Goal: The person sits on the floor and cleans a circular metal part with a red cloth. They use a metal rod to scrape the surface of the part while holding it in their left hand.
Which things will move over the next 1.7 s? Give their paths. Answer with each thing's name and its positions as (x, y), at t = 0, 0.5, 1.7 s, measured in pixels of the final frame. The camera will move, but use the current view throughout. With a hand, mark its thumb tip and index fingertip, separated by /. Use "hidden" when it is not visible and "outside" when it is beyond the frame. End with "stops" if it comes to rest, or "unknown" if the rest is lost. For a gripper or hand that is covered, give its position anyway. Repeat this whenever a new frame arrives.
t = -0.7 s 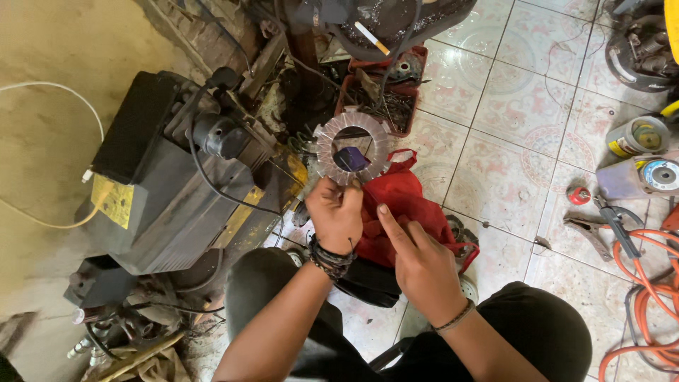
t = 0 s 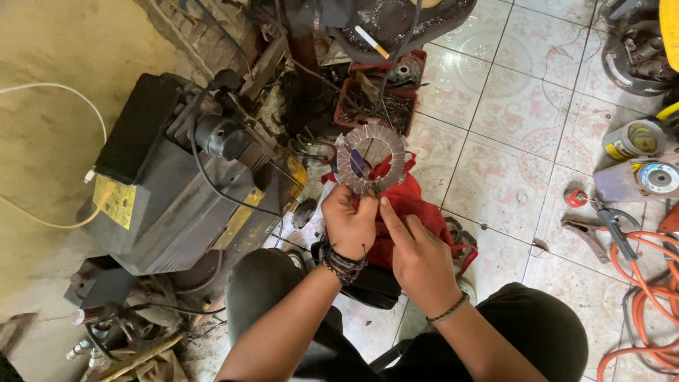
left hand: (362, 194)/(367, 200) (360, 189)/(351, 209) (355, 188)/(357, 190)

